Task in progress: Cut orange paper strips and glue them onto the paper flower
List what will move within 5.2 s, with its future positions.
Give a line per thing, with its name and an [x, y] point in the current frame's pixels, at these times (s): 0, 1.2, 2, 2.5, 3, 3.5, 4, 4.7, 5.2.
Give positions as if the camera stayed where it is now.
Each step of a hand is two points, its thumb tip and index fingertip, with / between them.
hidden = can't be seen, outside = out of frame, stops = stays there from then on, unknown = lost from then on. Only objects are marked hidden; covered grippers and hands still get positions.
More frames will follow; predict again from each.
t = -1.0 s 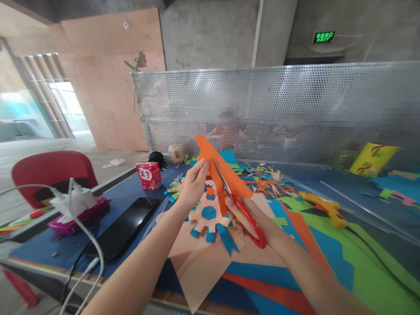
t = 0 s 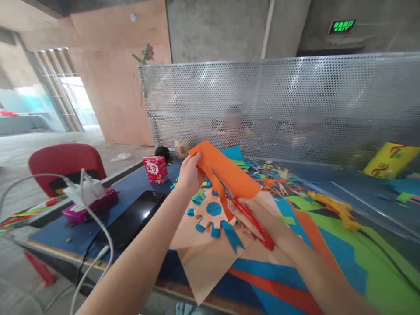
red-handled scissors: [241, 208] [243, 208] [242, 206] [242, 205] [243, 205] [243, 203] [244, 202] [245, 200] [250, 202]
orange paper sheet: [227, 171] [225, 166] [224, 163] [226, 162] [234, 164] [235, 166] [239, 165] stops
orange paper strip: [222, 194] [222, 194] [223, 195] [223, 192] [224, 189] [224, 188] [225, 186] [226, 184] [228, 182]
left hand: [201, 154]/[203, 149] [206, 152]/[209, 147] [210, 154]/[214, 149] [211, 153]/[213, 139] [215, 154]/[210, 137] [212, 152]/[212, 138] [215, 154]/[216, 140] [217, 156]/[225, 152] [222, 158]/[226, 165]
right hand: [227, 201]/[243, 215] [229, 204]/[237, 216] [229, 206]/[233, 214] [229, 202]/[232, 214] [230, 202]/[234, 214] [232, 199]/[233, 210] [230, 198]/[233, 209] [232, 195]/[236, 208] [235, 194]/[242, 208]

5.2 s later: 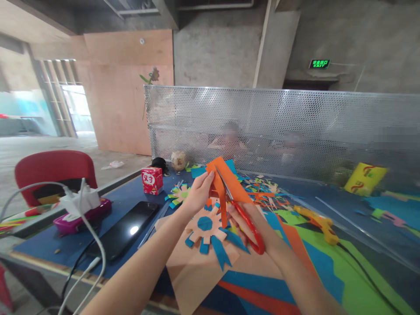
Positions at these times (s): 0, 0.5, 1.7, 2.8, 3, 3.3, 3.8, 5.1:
red-handled scissors: [240, 214] [239, 208] [237, 205] [220, 184] [222, 188] [239, 195] [266, 210] [262, 213]
orange paper sheet: [230, 180] [225, 183] [217, 203] [221, 183] stops
orange paper strip: [221, 195] [221, 197] [211, 202] [197, 178] [206, 180] [220, 189] [214, 190] [215, 207]
left hand: [217, 173]/[220, 179] [216, 171]/[219, 182] [203, 170]/[210, 171] [193, 168]/[193, 165] [202, 168]/[207, 168] [222, 185]/[227, 183] [217, 187]/[212, 162] [226, 195]/[213, 159]
right hand: [227, 206]/[233, 220] [231, 198]/[233, 215] [231, 203]/[236, 200] [207, 189]/[216, 188] [209, 197]/[221, 193] [223, 200]/[234, 197] [252, 211]/[260, 210] [249, 217]/[257, 223]

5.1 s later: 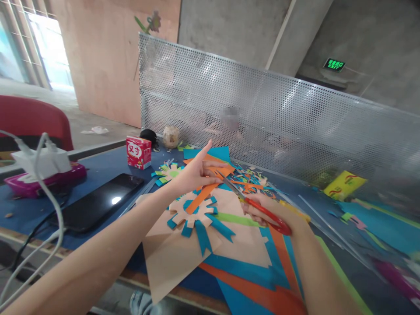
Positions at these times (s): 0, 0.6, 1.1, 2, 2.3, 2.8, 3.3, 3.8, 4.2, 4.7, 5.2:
red-handled scissors: [253, 204] [253, 204] [271, 210] [261, 231] stops
orange paper strip: [205, 192] [204, 193] [200, 188] [218, 194] [244, 186] [238, 187] [238, 188] [240, 187] [241, 187] [240, 187] [239, 182]
beige and blue paper flower: [192, 207] [192, 207] [192, 207] [192, 207] [192, 207] [192, 207] [193, 209] [193, 209] [197, 210] [204, 205] [213, 214]
left hand: [220, 180]/[211, 140] [220, 180]/[212, 141] [211, 171]/[204, 142] [222, 174]/[218, 159] [217, 170]/[215, 158] [201, 187]/[204, 178] [200, 189]/[203, 183] [205, 192]/[210, 181] [206, 190]/[215, 174] [212, 180]/[217, 167] [221, 188]/[225, 175]
right hand: [239, 205]/[245, 212] [239, 208]/[247, 212] [247, 212]/[257, 215] [226, 200]/[225, 194] [234, 189]/[231, 193] [240, 189]/[238, 190] [238, 191]/[237, 192] [237, 190]/[236, 188] [237, 189]/[236, 188] [239, 187]/[239, 186] [234, 186]/[233, 186]

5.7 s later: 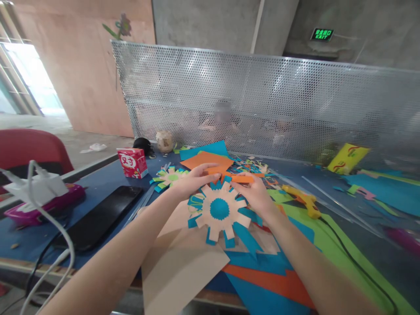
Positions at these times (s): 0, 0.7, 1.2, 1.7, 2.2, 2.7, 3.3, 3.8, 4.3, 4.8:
orange paper strip: [241, 179] [259, 168] [259, 174] [250, 167] [249, 165] [246, 164] [244, 162] [232, 174] [219, 176] [212, 170]
beige and blue paper flower: [219, 209] [219, 193] [218, 197] [219, 194] [221, 198] [218, 202] [218, 204] [212, 218] stops
yellow hot glue gun: [304, 199] [304, 199] [304, 199] [304, 199] [304, 199] [304, 199] [304, 199] [304, 199] [293, 190] [276, 184]
left hand: [220, 175]/[219, 168] [218, 182]/[214, 176] [219, 185]/[216, 178] [220, 181]/[214, 177] [215, 181]/[215, 169] unknown
right hand: [231, 181]/[234, 181] [250, 171]/[253, 168] [251, 182]/[251, 178] [242, 181]/[244, 170] [240, 180]/[242, 172] [235, 182]/[238, 175] [239, 176]/[238, 174] [233, 181]/[234, 182] [286, 188]/[299, 188] unknown

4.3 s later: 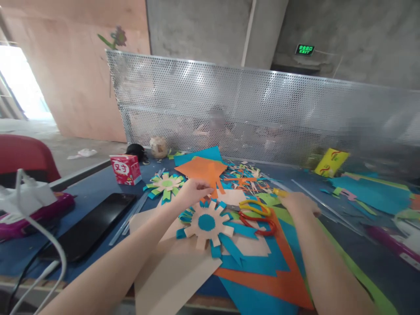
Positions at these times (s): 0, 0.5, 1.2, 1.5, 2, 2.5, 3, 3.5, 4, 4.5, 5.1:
orange paper strip: [213, 181] [206, 175] [200, 170] [199, 170] [199, 169] [198, 169] [197, 169] [198, 169] [197, 170] [197, 170] [204, 171]
yellow hot glue gun: [282, 193] [266, 188] [230, 175] [226, 176] [225, 176] [227, 176] [232, 173] [230, 174] [229, 174] [228, 174] hidden
left hand: [214, 190]/[212, 194] [207, 183]/[206, 187] [204, 178]/[202, 180] [202, 178]/[201, 180] [202, 177]/[201, 179] [202, 176]/[200, 179] [204, 177]/[201, 179] [204, 176]/[201, 180] [204, 177]/[201, 178] [203, 176]/[200, 179] [208, 179]/[206, 181]

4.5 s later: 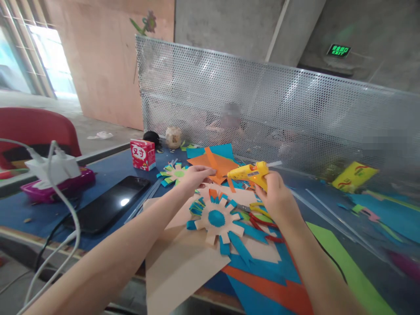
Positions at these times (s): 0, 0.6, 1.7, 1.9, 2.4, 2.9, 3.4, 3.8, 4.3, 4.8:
orange paper strip: [213, 164] [220, 166] [241, 183] [249, 180] [248, 181] [243, 187] [255, 177] [298, 168] [301, 207] [291, 204]
beige and blue paper flower: [217, 219] [217, 219] [217, 219] [217, 217] [217, 219] [220, 207] [228, 204] [239, 171] [245, 173] [244, 174]
yellow hot glue gun: [251, 172] hidden [305, 209] [305, 209] [305, 209] [305, 209] [305, 209] [305, 209] hidden hidden
left hand: [218, 171]/[214, 173] [223, 175]/[220, 177] [233, 186]/[227, 189] [224, 201]/[216, 191] [220, 193]/[215, 190] [225, 181]/[219, 179] [229, 194]/[226, 185] [227, 181]/[234, 182] [228, 185]/[236, 183] [228, 185]/[238, 182]

